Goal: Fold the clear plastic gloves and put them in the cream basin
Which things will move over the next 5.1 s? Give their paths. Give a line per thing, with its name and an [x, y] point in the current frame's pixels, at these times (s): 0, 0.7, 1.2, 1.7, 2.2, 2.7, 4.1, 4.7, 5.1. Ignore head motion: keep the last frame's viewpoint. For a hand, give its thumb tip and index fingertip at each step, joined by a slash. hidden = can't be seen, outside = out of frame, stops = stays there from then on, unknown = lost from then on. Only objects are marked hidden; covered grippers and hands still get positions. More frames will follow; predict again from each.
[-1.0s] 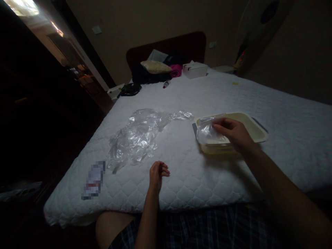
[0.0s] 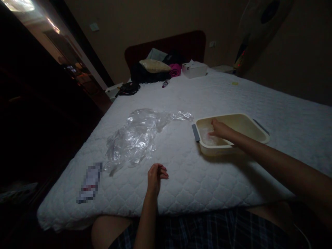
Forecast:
clear plastic glove: hidden hidden hidden hidden hidden [144, 155] [173, 166] [169, 168] [168, 174]
left hand: [158, 164]/[162, 166] [158, 164]/[162, 166] [158, 164]/[162, 166] [158, 164]/[162, 166] [152, 166]/[154, 170] [145, 164]/[147, 166] [168, 166]/[166, 160] [159, 164]/[155, 160] [155, 165]/[153, 161]
right hand: [209, 134]/[209, 124] [203, 132]/[204, 132] [204, 141]/[202, 137] [203, 129]/[203, 130] [168, 150]/[168, 149] [153, 155]/[151, 150] [171, 156]/[169, 153] [179, 149]/[176, 153] [167, 160]/[165, 155]

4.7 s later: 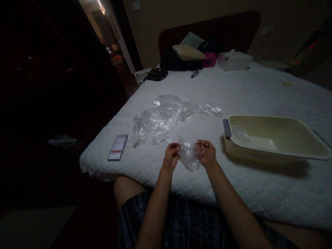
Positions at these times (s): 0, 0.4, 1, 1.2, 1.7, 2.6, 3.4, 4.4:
clear plastic glove: [189, 155] [186, 160] [193, 154] [191, 153] [187, 152] [188, 168] [192, 165] [190, 164]
left hand: [179, 149]/[175, 144] [175, 148]/[174, 144] [174, 144]/[176, 143] [175, 144]/[180, 143] [177, 145]/[179, 146] unknown
right hand: [203, 140]/[199, 143] [188, 147]/[186, 142] [197, 142]/[197, 143] [198, 142]/[199, 143] [194, 146]/[193, 142] [191, 145]/[191, 144] unknown

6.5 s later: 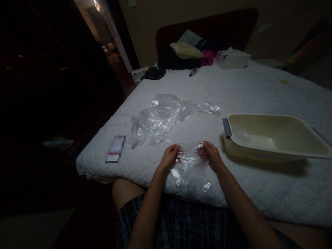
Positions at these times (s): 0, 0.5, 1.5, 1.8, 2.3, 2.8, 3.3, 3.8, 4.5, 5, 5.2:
clear plastic glove: [190, 168] [189, 163] [191, 163] stops
left hand: [179, 146]/[180, 147] [180, 141]/[178, 137] stops
right hand: [203, 143]/[200, 143] [200, 140]/[199, 139] [201, 142]/[199, 140] [200, 142]/[198, 138] [200, 141]/[198, 139] [203, 140]/[201, 140] [210, 141]/[208, 140] [208, 141]/[206, 141] stops

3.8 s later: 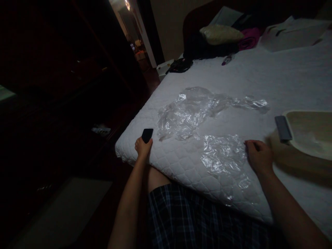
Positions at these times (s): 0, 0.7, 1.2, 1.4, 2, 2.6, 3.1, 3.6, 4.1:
left hand: [151, 139]/[144, 137] [153, 138]/[144, 136] [154, 142]/[144, 136] [154, 142]/[145, 137] [153, 138]/[144, 135] [148, 147]/[144, 143] [148, 145]/[147, 142] [143, 139]/[142, 132] [159, 146]/[161, 142]

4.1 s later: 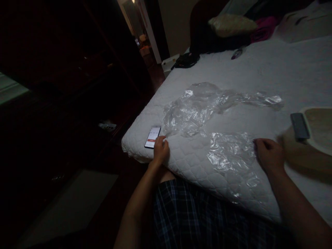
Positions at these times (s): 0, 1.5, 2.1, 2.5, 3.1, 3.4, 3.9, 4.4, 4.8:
left hand: [165, 142]/[167, 138] [218, 168]/[221, 169] [219, 169]/[217, 163] [223, 169]/[219, 162] [226, 170]/[223, 163] [223, 172]/[217, 161] [219, 174]/[218, 178] [216, 143]/[215, 145] [217, 145]/[215, 143]
right hand: [257, 141]/[254, 141] [268, 175]/[264, 172] [267, 175]/[263, 174] [268, 175]/[264, 174] [267, 175]/[263, 174] [267, 175]/[263, 175] [266, 173]/[262, 172] [259, 146]/[255, 148] [259, 147]/[254, 146]

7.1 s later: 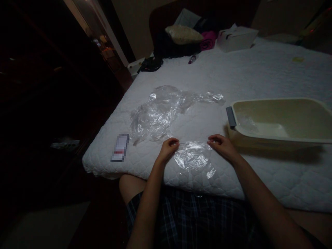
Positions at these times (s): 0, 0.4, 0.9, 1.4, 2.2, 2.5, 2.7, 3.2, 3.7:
left hand: [180, 144]/[179, 142] [178, 142]/[177, 141] [174, 150]/[174, 155] [178, 147]/[176, 147] stops
right hand: [208, 142]/[209, 139] [209, 141]/[210, 139] [214, 147]/[217, 155] [205, 146]/[208, 146] stops

